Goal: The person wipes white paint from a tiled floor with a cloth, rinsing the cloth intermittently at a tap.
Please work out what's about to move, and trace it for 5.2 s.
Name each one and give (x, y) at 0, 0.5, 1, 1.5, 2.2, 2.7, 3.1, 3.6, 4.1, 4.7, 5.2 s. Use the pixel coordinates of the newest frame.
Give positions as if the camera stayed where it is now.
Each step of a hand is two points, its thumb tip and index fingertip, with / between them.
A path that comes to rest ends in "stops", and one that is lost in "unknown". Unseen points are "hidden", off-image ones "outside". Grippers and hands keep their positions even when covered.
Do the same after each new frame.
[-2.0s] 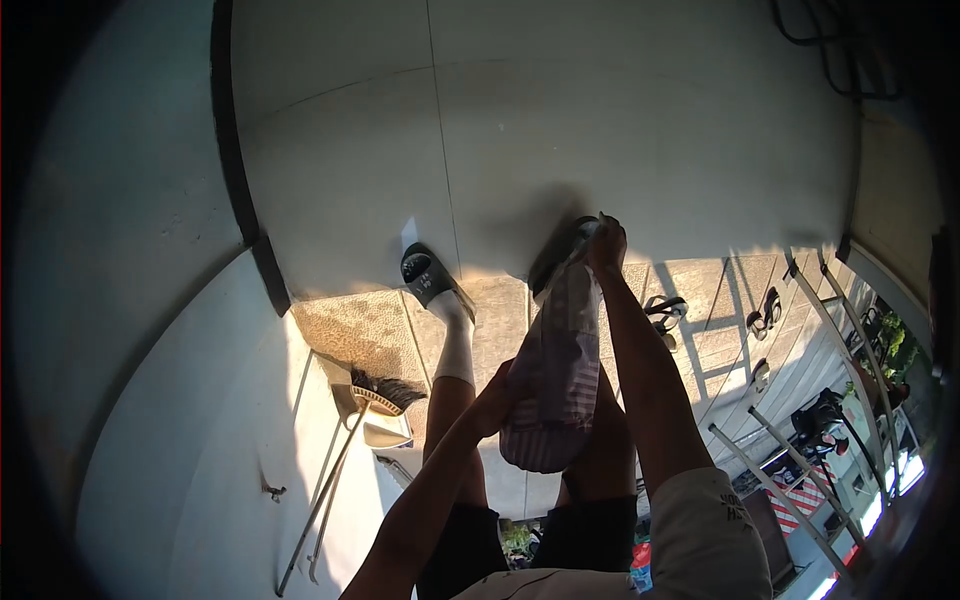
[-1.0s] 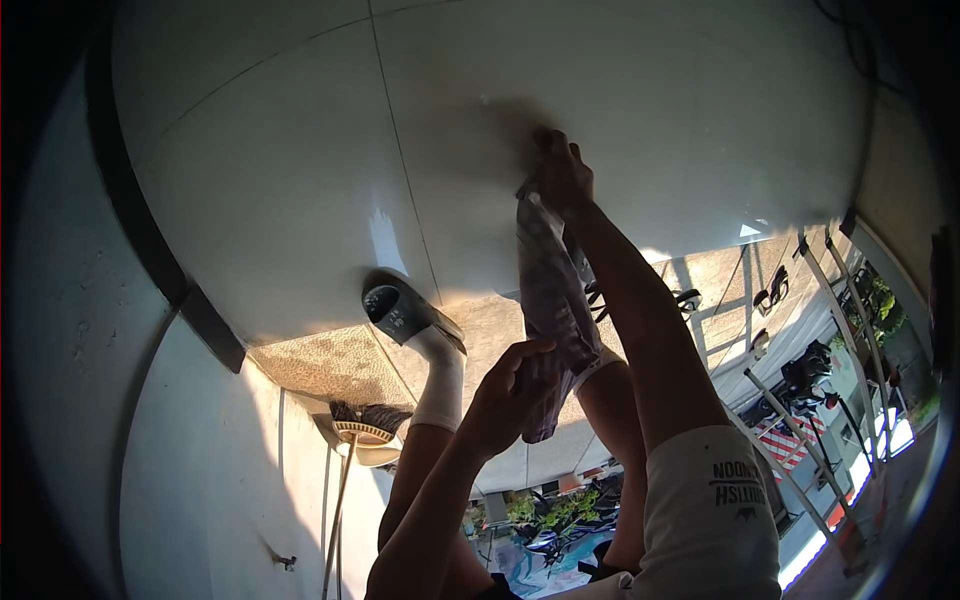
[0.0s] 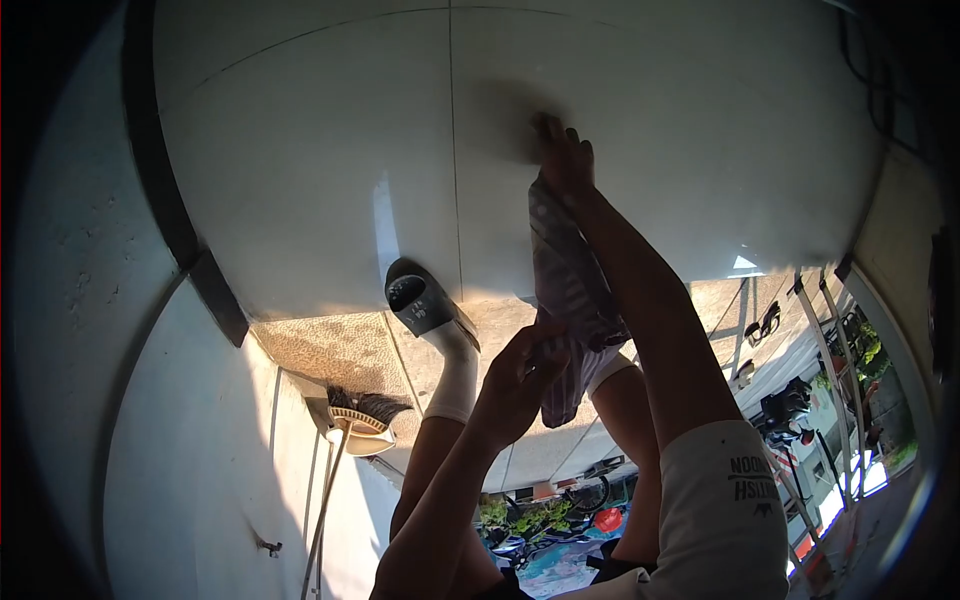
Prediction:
purple and white patterned cloth: (570, 288) (538, 261) (537, 251) (539, 254) (521, 257) (516, 232) (521, 210) (523, 227) (470, 289) (478, 312) (446, 259)
left hand: (563, 355)/(560, 327) (551, 351)/(548, 323) (552, 340)/(551, 318) (542, 342)/(542, 317) (538, 327)/(537, 306) (513, 314)/(514, 298) (504, 314)/(505, 310) (508, 324)/(506, 324) (523, 374)/(499, 385) (502, 409)/(501, 398) (450, 364)/(439, 361)
right hand: (549, 146)/(536, 119) (553, 104)/(555, 99) (536, 84)/(555, 96) (535, 87)/(611, 94) (534, 123)/(608, 126) (537, 71)/(615, 90) (527, 41)/(606, 57) (526, 85)/(601, 69) (437, 184)/(471, 113) (429, 201)/(438, 132) (431, 117)/(499, 60)

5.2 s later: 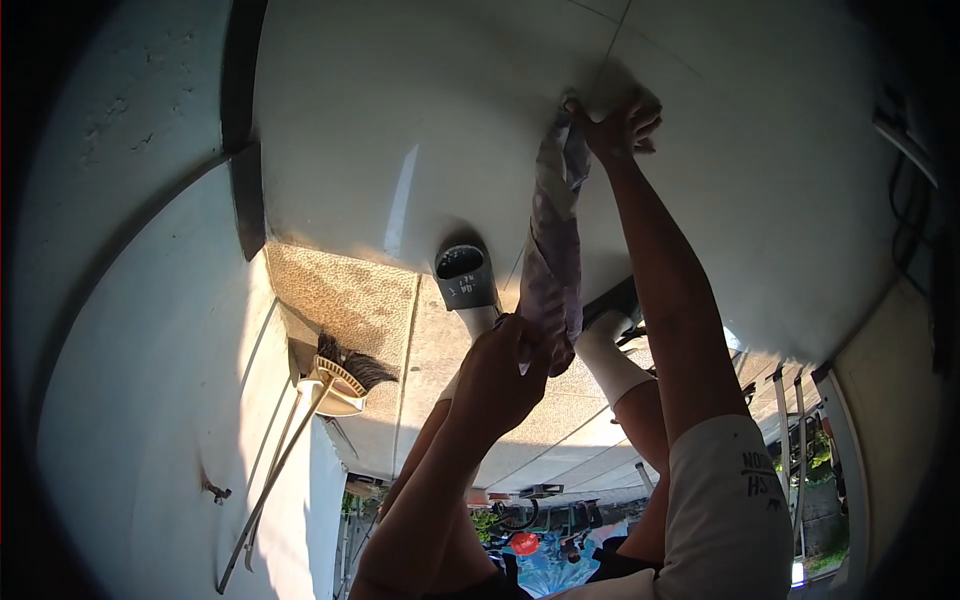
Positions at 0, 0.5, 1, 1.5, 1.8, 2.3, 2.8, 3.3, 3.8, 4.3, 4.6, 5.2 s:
purple and white patterned cloth: (554, 243) (539, 251) (527, 339) (561, 362) (575, 364) (571, 345) (572, 334) (568, 333) (573, 323) (566, 325) (571, 324) (590, 276)
left hand: (550, 345)/(535, 339) (539, 356)/(527, 342) (541, 441)/(530, 439) (572, 439)/(560, 425) (589, 432)/(578, 413) (605, 421)/(595, 410) (606, 415)/(598, 395) (600, 415)/(591, 396) (590, 418)/(586, 396) (585, 416)/(579, 399) (584, 414)/(578, 397) (594, 381)/(592, 366)
right hand: (563, 108)/(641, 89) (580, 100)/(654, 111) (518, 235)/(579, 211) (549, 275)/(594, 242) (578, 280)/(629, 266) (593, 275)/(645, 264) (592, 267)/(645, 264) (591, 271)/(641, 263) (592, 260)/(641, 260) (597, 260)/(643, 264) (597, 244)/(643, 253) (631, 181)/(661, 226)

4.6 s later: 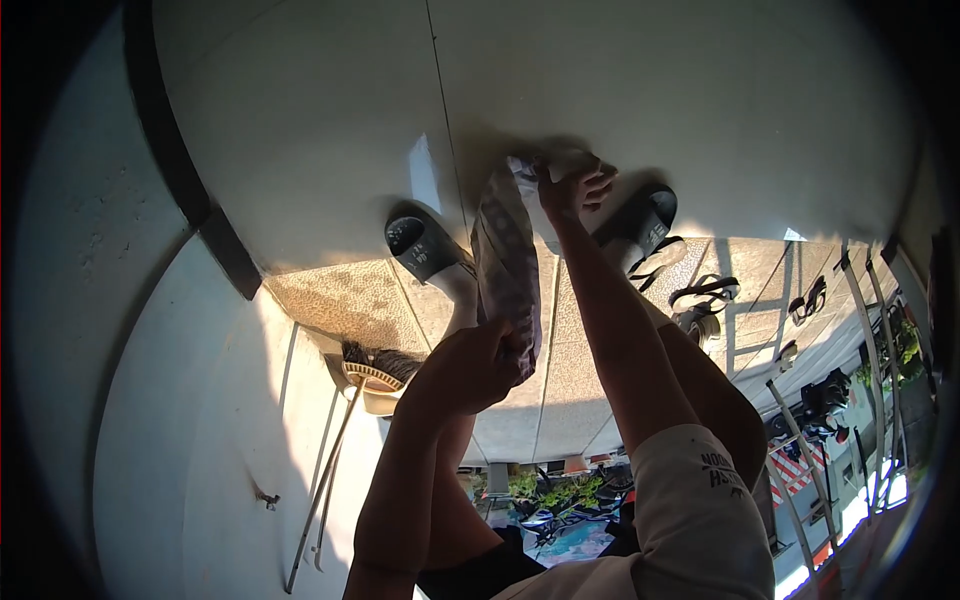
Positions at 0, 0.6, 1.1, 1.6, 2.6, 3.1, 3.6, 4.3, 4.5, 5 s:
purple and white patterned cloth: (507, 258) (490, 198) (503, 281) (575, 417) hidden (887, 417) (817, 247) (790, 246) (790, 248) (794, 236)
left hand: (513, 360)/(508, 341) (489, 317)/(485, 299) (523, 387)/(513, 369) (600, 583)/(588, 569) unknown
right hand: (538, 162)/(598, 152) (530, 80)/(600, 113) (536, 193)/(582, 177) (593, 286)/(571, 269) unknown

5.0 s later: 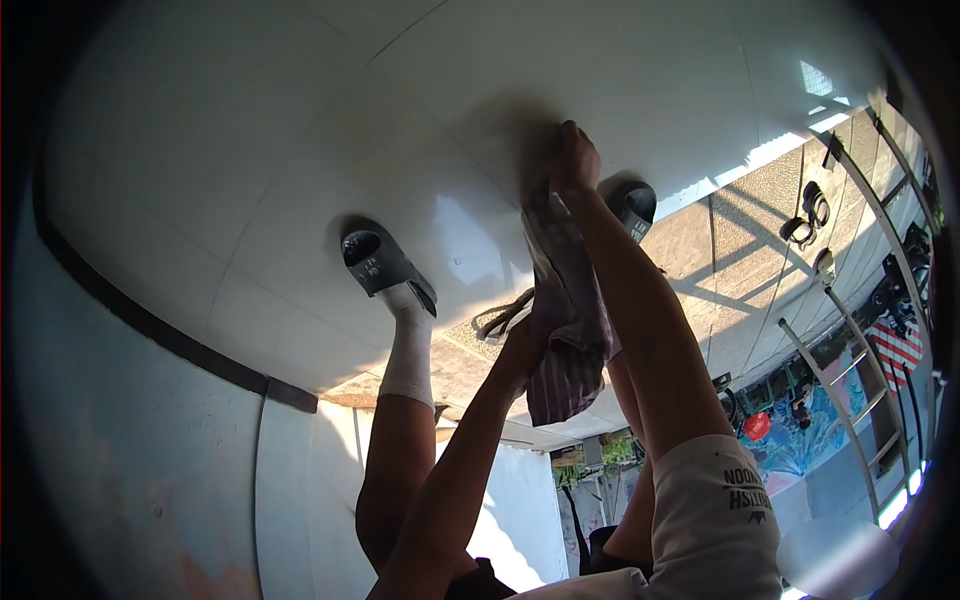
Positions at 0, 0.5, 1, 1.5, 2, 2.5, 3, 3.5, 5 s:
purple and white patterned cloth: (567, 300) (561, 294) (562, 298) (552, 298) (527, 302) (531, 306) (520, 305) (495, 316) (489, 301)
left hand: (555, 308)/(563, 307) (551, 304)/(565, 310) (550, 303)/(561, 304) (550, 307)/(559, 302) (521, 292)/(534, 294) (524, 308)/(534, 306) (507, 307)/(522, 311) (501, 332)/(507, 332) (475, 328)/(477, 324)
right hand: (550, 138)/(554, 133) (552, 142)/(554, 134) (544, 147)/(543, 135) (527, 155)/(523, 144) (492, 169)/(484, 155) (497, 156)/(492, 143) (495, 170)/(490, 161) (523, 201)/(526, 194) (550, 174)/(553, 166)

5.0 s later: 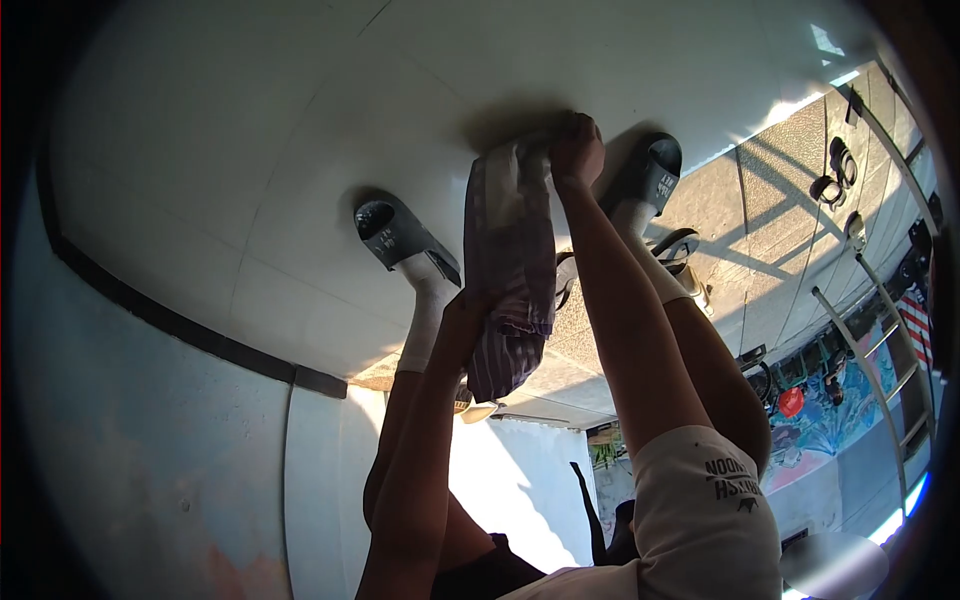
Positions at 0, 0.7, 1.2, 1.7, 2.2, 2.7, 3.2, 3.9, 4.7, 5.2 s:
purple and white patterned cloth: (510, 262) (520, 277) (577, 231) (635, 245) (628, 230) (633, 230) (619, 238) (600, 254) (809, 418) hidden
left hand: (496, 291)/(499, 288) (514, 296)/(507, 292) (586, 245)/(577, 244) (627, 283)/(612, 275) (617, 276)/(603, 274) (631, 273)/(616, 267) (618, 277)/(604, 273) (611, 271)/(598, 269) (686, 492)/(667, 464) (896, 456)/(900, 414)
right hand: (566, 126)/(568, 119) (531, 150)/(527, 136) (576, 80)/(574, 68) (692, 137)/(687, 143) (675, 117)/(676, 113) (671, 113)/(673, 112) (662, 120)/(659, 124) (624, 147)/(625, 148) (873, 408)/(875, 400) (880, 509)/(886, 501)

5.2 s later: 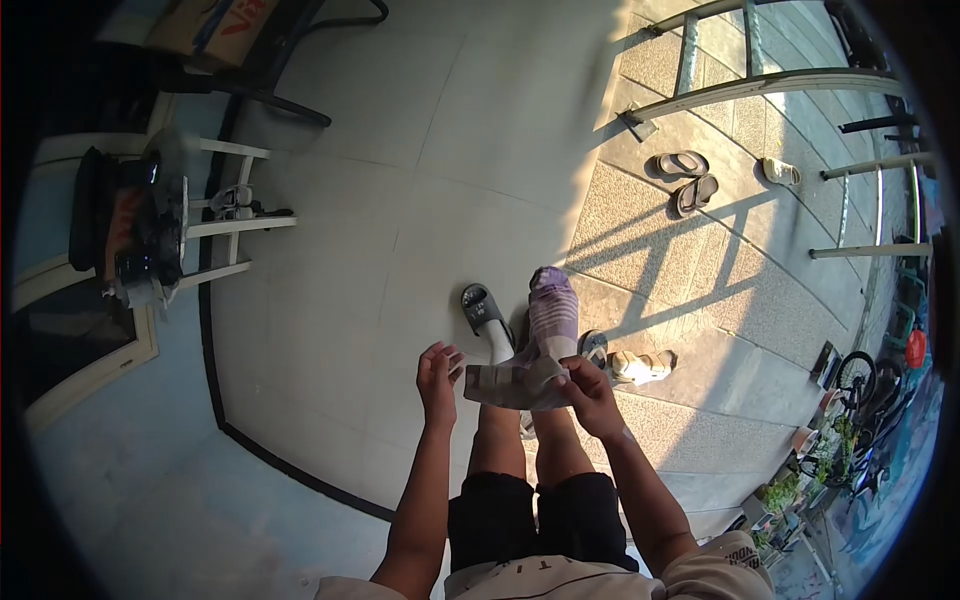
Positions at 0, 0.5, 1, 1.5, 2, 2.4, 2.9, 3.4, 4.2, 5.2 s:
purple and white patterned cloth: (535, 357) (461, 431) (499, 315) (603, 205) (534, 21) outside outside outside outside (442, 10)
left hand: (447, 354)/(446, 343) (443, 421)/(486, 407) (448, 345)/(500, 358) (583, 212)/(627, 226) (522, 4)/(578, 1) outside outside outside outside outside/(442, 7)
right hand: (557, 382)/(553, 373) (517, 368)/(495, 353) (576, 218)/(564, 205) (616, 115)/(605, 107) outside/(493, 16) outside outside outside outside (429, 69)/(426, 72)

